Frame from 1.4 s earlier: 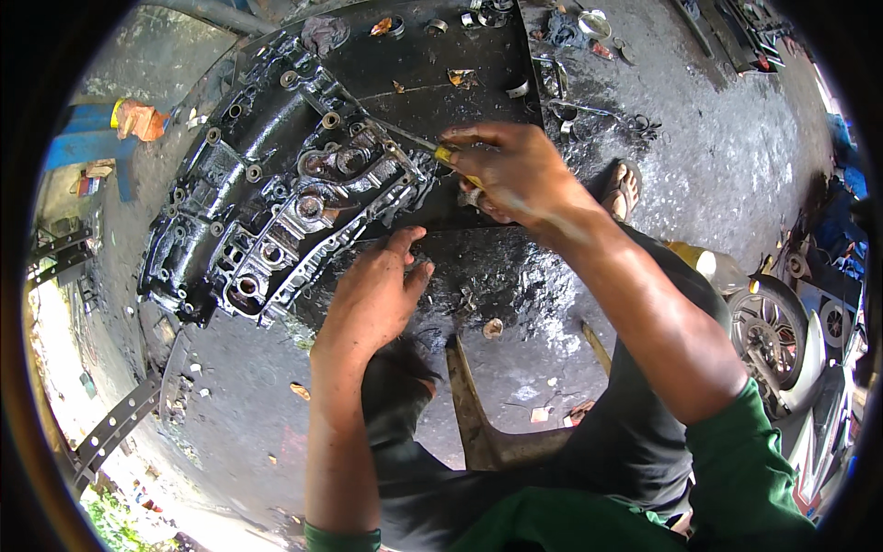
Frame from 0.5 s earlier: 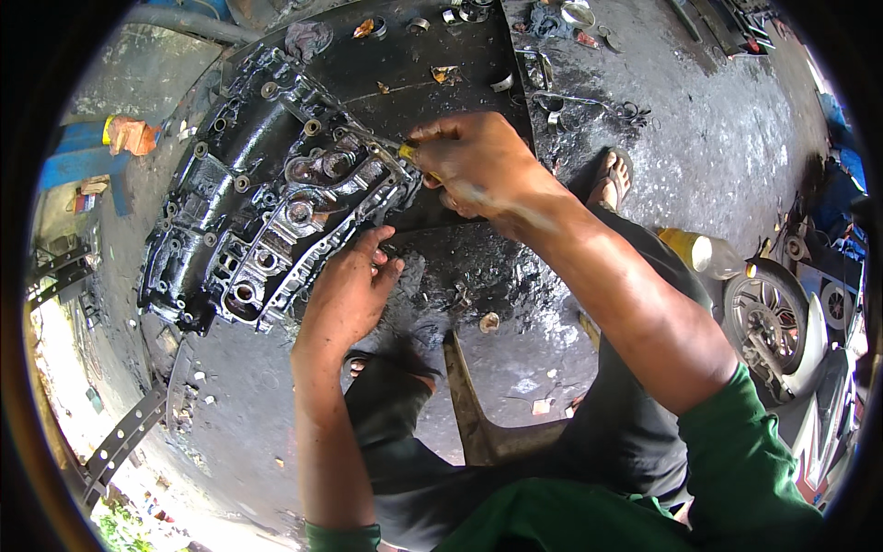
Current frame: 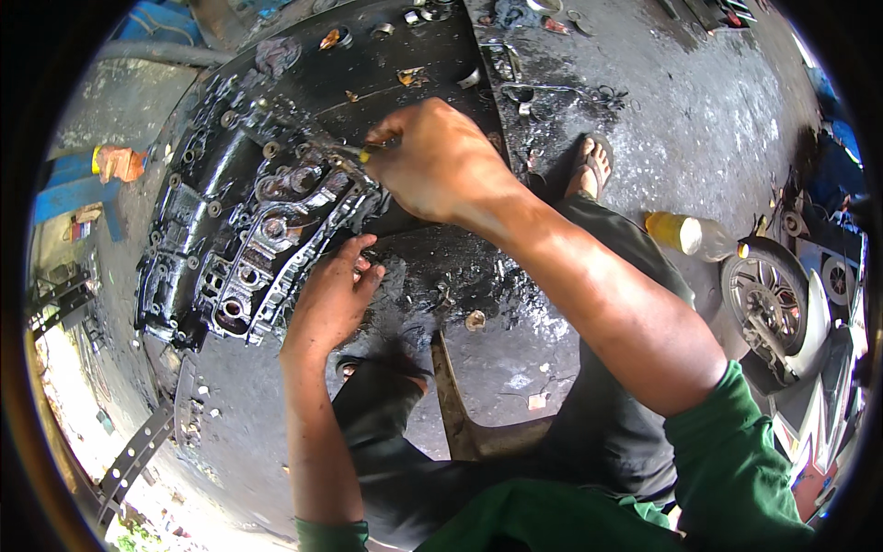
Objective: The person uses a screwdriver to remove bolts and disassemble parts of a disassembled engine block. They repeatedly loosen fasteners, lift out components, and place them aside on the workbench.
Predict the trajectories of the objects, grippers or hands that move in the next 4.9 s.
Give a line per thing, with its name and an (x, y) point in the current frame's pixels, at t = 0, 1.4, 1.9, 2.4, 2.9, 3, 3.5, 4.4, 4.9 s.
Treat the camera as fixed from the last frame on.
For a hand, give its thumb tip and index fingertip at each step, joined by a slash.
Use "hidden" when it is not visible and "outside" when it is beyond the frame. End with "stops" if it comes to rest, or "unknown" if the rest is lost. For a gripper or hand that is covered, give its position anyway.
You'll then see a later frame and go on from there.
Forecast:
yellow-handled screwdriver: (356, 153) (343, 214) (339, 221) (340, 205) (342, 219) (339, 218) (338, 218) (337, 209) (329, 193)
left hand: (378, 271)/(368, 242) (312, 180)/(329, 184) (317, 197)/(337, 195) (315, 182)/(328, 188) (316, 198)/(334, 204) (316, 202)/(333, 208) (296, 203)/(315, 207) (317, 187)/(337, 187) (316, 171)/(336, 169)
right hand: (384, 160)/(386, 166) (341, 268)/(340, 217) (345, 288)/(347, 223) (345, 275)/(344, 223) (356, 297)/(351, 232) (359, 301)/(351, 235) (327, 268)/(315, 221) (351, 276)/(347, 224) (348, 272)/(349, 204)

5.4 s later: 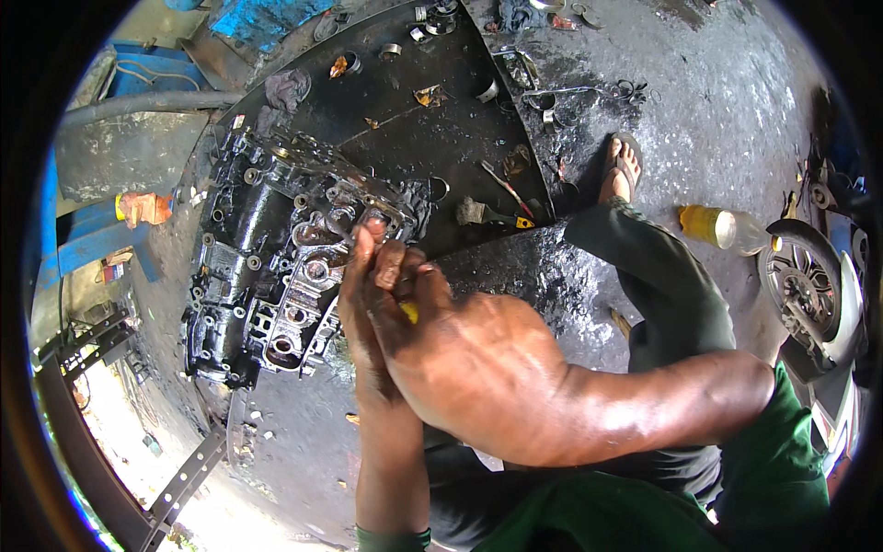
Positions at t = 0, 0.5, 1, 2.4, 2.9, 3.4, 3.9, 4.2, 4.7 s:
yellow-handled screwdriver: (400, 297) (375, 257) (373, 240) (363, 223) (366, 240) (360, 240) (370, 234) (366, 229) (333, 247)
left hand: (358, 236)/(378, 226) (365, 228)/(381, 223) (356, 225)/(374, 212) (348, 201)/(356, 237) (335, 218)/(351, 241) (343, 222)/(368, 248) (349, 214)/(373, 238) (348, 212)/(372, 232) (326, 231)/(349, 252)
right hand: (416, 324)/(395, 265) (406, 322)/(399, 267) (375, 291)/(379, 258) (405, 282)/(390, 262) (390, 280)/(376, 241) (406, 311)/(385, 250) (400, 297)/(382, 240) (399, 284)/(390, 246) (367, 303)/(364, 268)

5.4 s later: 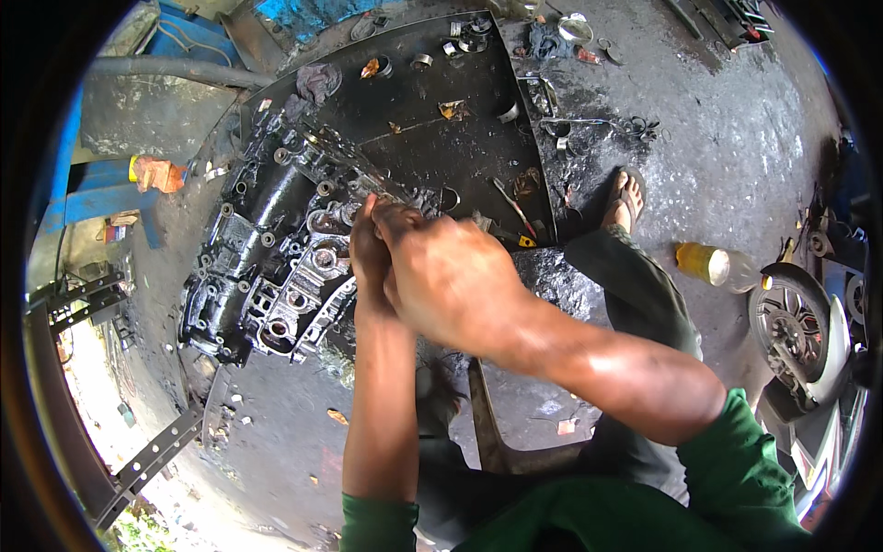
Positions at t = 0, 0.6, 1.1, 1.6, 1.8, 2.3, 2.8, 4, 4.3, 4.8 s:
yellow-handled screwdriver: (384, 214) (406, 219) (412, 217) (403, 230) (400, 221) (414, 196) (402, 198) (414, 207) (402, 209) (395, 198)
left hand: (365, 199)/(390, 222) (380, 186)/(404, 193) (379, 183)/(407, 193) (373, 192)/(394, 206) (377, 186)/(398, 202) (386, 168)/(412, 169) (375, 178)/(402, 177) (389, 188)/(418, 175) (390, 185)/(414, 170) (377, 175)/(399, 165)
right hand: (402, 266)/(398, 227) (427, 245)/(421, 208) (425, 236)/(423, 203) (405, 249)/(405, 211) (415, 247)/(413, 213) (412, 193)/(405, 188) (415, 209)/(405, 194) (437, 241)/(426, 201) (418, 243)/(410, 211) (407, 238)/(401, 211)

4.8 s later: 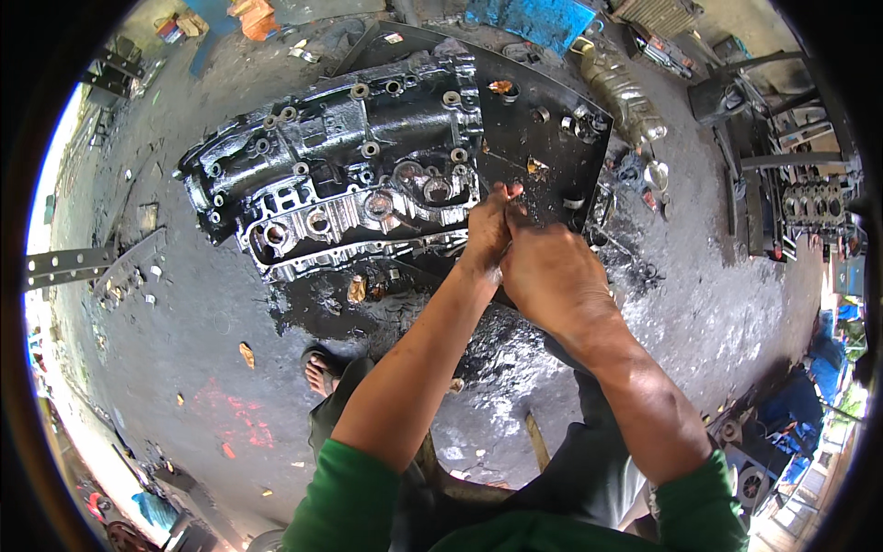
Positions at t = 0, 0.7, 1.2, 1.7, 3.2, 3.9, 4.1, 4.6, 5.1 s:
yellow-handled screwdriver: (508, 210) (509, 235) (511, 227) (520, 227) (517, 228) (521, 246) (514, 231) (530, 248) (519, 221)
left hand: (496, 180)/(514, 186) (499, 188)/(515, 193) (498, 187)/(511, 192) (504, 185)/(522, 194) (514, 185)/(519, 192) (510, 192)/(513, 193) stops
right hand: (517, 249)/(518, 225) (519, 249)/(520, 229) (525, 245)/(522, 230) (530, 246)/(530, 233) (537, 242)/(529, 230) (529, 254)/(527, 236) (527, 246)/(525, 226) (542, 268)/(539, 249) (543, 260)/(545, 256)

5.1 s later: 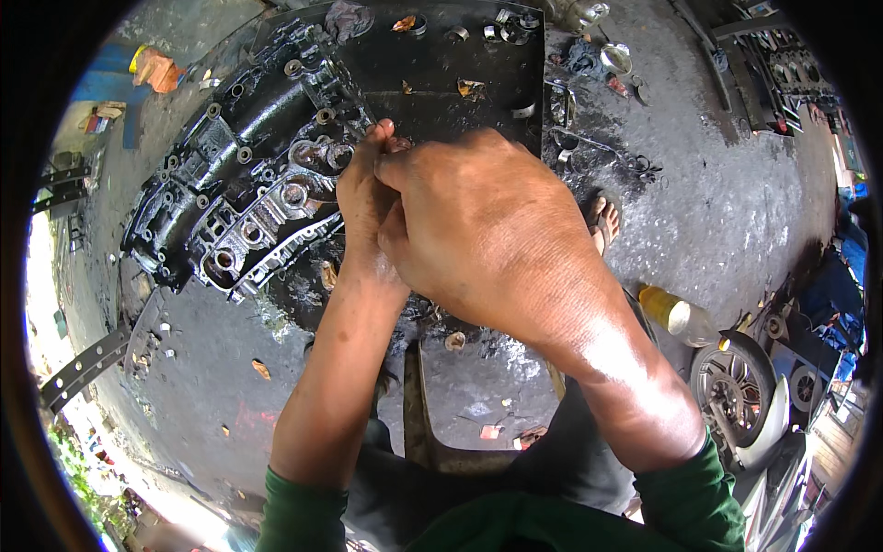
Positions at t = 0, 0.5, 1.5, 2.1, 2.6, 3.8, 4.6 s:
yellow-handled screwdriver: (386, 159) (378, 134) (376, 146) (401, 186) (359, 204) (341, 203) (341, 209)
left hand: (382, 130)/(391, 129) (378, 130)/(386, 130) (373, 136)/(381, 137) (370, 138)/(406, 131) (344, 181)/(364, 193) (341, 179)/(350, 193) (335, 178)/(346, 188)
right hand: (401, 196)/(415, 188) (400, 201)/(407, 182) (399, 206)/(397, 187) (415, 240)/(411, 188) (379, 271)/(376, 245) (358, 262)/(362, 278) (354, 246)/(347, 276)

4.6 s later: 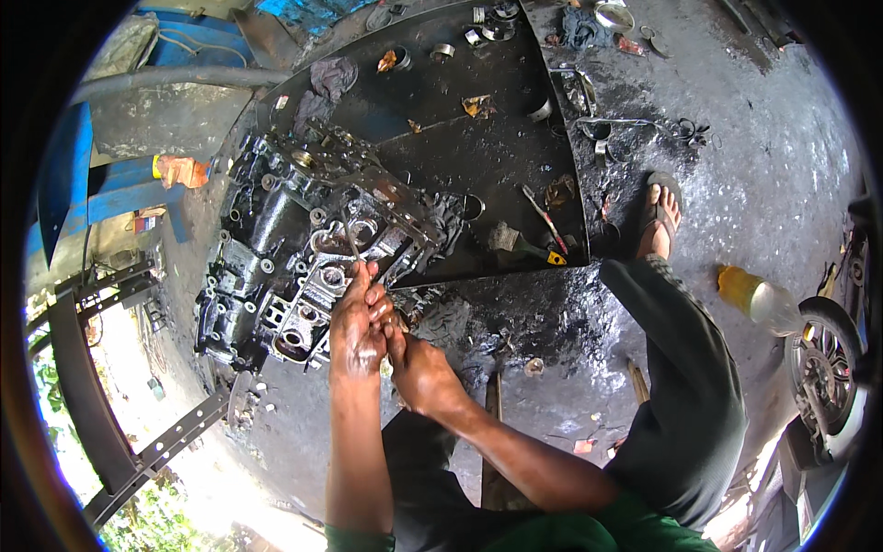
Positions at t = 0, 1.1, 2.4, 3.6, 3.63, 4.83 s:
yellow-handled screwdriver: (373, 287) (420, 192) (424, 142) (408, 116) (408, 114) (430, 284)
left hand: (358, 259)/(374, 263) (370, 198)/(398, 185) (369, 159)/(394, 151) (349, 163)/(372, 153) (351, 163)/(373, 153) (387, 252)/(415, 235)
right hand: (390, 325)/(397, 345) (484, 183)/(514, 162) (467, 132)/(499, 105) (441, 103)/(457, 54) (441, 103)/(456, 53) (479, 333)/(462, 277)

